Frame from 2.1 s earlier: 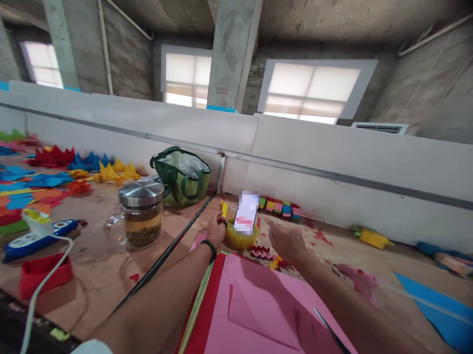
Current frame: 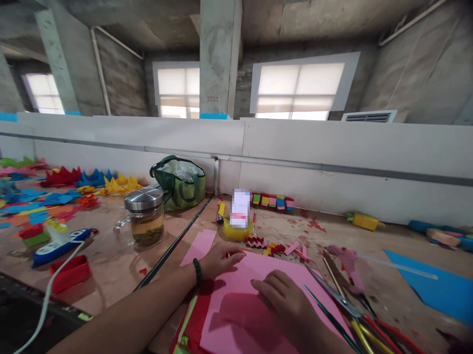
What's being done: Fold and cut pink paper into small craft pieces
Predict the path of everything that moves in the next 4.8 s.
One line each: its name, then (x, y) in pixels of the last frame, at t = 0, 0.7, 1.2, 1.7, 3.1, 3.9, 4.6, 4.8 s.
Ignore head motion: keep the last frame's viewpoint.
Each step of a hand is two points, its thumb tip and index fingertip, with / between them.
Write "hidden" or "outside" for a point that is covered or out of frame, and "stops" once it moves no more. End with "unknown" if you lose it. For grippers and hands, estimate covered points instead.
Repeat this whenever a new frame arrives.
square pink paper sheet: (250, 298) (250, 303) (247, 283) (247, 283) (257, 314) (256, 287) (258, 286) (258, 270)
left hand: (244, 255)/(246, 260) (251, 323)/(268, 265) (243, 264)/(246, 264) (241, 254)/(243, 258) (233, 317)/(239, 314) (241, 281)/(231, 285) (242, 281)/(237, 271) (250, 265)/(247, 248)
right hand: (263, 290)/(252, 284) (264, 309)/(256, 307) (276, 294)/(267, 302) (278, 290)/(258, 287) (284, 309)/(261, 306) (276, 288)/(286, 295) (272, 291)/(274, 282) (269, 277)/(278, 280)

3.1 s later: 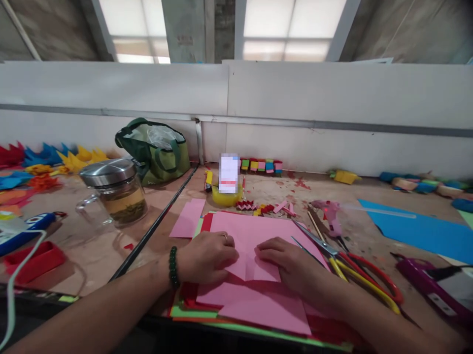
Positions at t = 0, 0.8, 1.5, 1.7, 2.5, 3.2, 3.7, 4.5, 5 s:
square pink paper sheet: (250, 265) (248, 244) (250, 243) (249, 230) (249, 227) (252, 225) (251, 224) (250, 228) (244, 239)
left hand: (228, 273)/(233, 269) (234, 242)/(224, 246) (234, 241)/(230, 233) (242, 227)/(238, 211) (235, 217)/(228, 227) (234, 215)/(230, 222) (232, 213)/(231, 218) (232, 214)/(223, 226) (224, 234)/(223, 236)
right hand: (275, 259)/(254, 260) (267, 243)/(276, 247) (263, 245)/(265, 238) (261, 235)/(269, 236) (267, 217)/(267, 221) (271, 214)/(275, 225) (271, 214)/(273, 221) (269, 215)/(274, 226) (256, 236)/(258, 231)

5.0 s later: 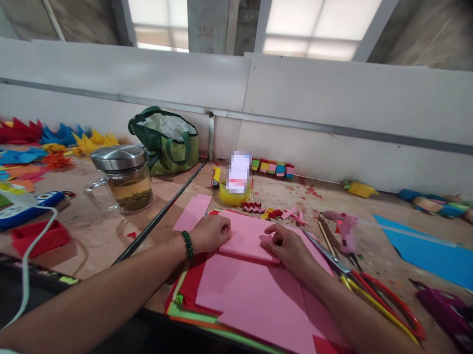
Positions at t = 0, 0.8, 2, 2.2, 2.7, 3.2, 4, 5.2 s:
square pink paper sheet: (249, 243) (242, 253) (261, 254) (260, 254) (250, 248) (254, 250) (254, 239) (250, 257)
left hand: (229, 234)/(227, 236) (232, 249)/(236, 256) (237, 271)/(249, 270) (236, 271)/(242, 267) (204, 274)/(217, 263) (227, 265)/(232, 261) (244, 266)/(239, 242) (252, 252)/(255, 227)
right hand: (262, 241)/(264, 236) (253, 255)/(237, 261) (273, 269)/(276, 284) (274, 269)/(276, 283) unknown

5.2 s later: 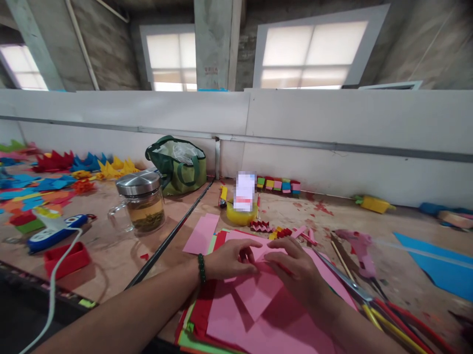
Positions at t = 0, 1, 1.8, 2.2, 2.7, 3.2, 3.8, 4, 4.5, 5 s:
square pink paper sheet: (260, 280) (255, 255) (259, 258) (262, 254) (261, 250) (258, 255) (255, 268) (259, 265) (258, 251) (263, 255)
left hand: (261, 275)/(264, 247) (250, 239)/(245, 247) (250, 241)/(250, 246) (248, 240)/(244, 245) (246, 239)/(235, 244) (250, 241)/(250, 241) (245, 290)/(251, 268) (243, 274)/(245, 266) (244, 255)/(252, 237) (230, 265)/(228, 272)
right hand: (270, 257)/(265, 259) (284, 247)/(274, 243) (284, 261)/(264, 255) (286, 257)/(267, 252) (284, 255)/(272, 250) (287, 264)/(271, 258) (284, 273)/(261, 257) (278, 268)/(269, 269) (277, 254)/(272, 244) (301, 272)/(299, 280)

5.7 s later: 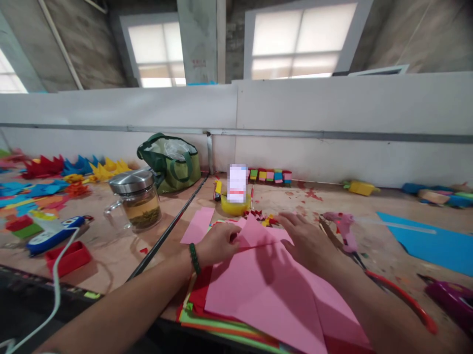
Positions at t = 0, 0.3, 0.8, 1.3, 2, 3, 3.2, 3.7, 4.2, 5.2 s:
square pink paper sheet: (259, 236) (255, 270) (251, 284) (245, 267) (246, 263) (241, 280) (240, 282) (248, 262) (248, 263) (256, 272)
left hand: (236, 243)/(236, 248) (242, 297)/(245, 290) (237, 296)/(236, 298) (225, 269)/(216, 277) (230, 269)/(230, 274) (220, 289)/(215, 307) (219, 292)/(213, 309) (252, 255)/(239, 250) (251, 245)/(239, 251) (247, 260)/(253, 261)
right hand: (289, 239)/(275, 223) (269, 265)/(266, 273) (289, 282)/(267, 273) (264, 261)/(268, 257) (256, 262)/(241, 240) (250, 267)/(254, 254) (247, 271)/(253, 258) (250, 252)/(269, 254) (250, 248)/(265, 256) (255, 248)/(259, 257)

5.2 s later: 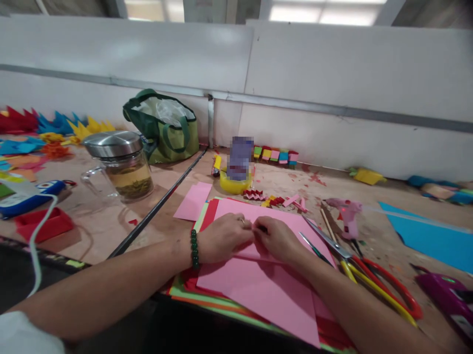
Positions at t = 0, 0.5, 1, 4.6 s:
left hand: (245, 239)/(251, 240) (234, 255)/(237, 260) (238, 257)/(245, 258) (190, 274)/(221, 257)
right hand: (253, 227)/(257, 236) (256, 226)/(253, 220) (268, 255)/(258, 264) (319, 282)/(287, 274)

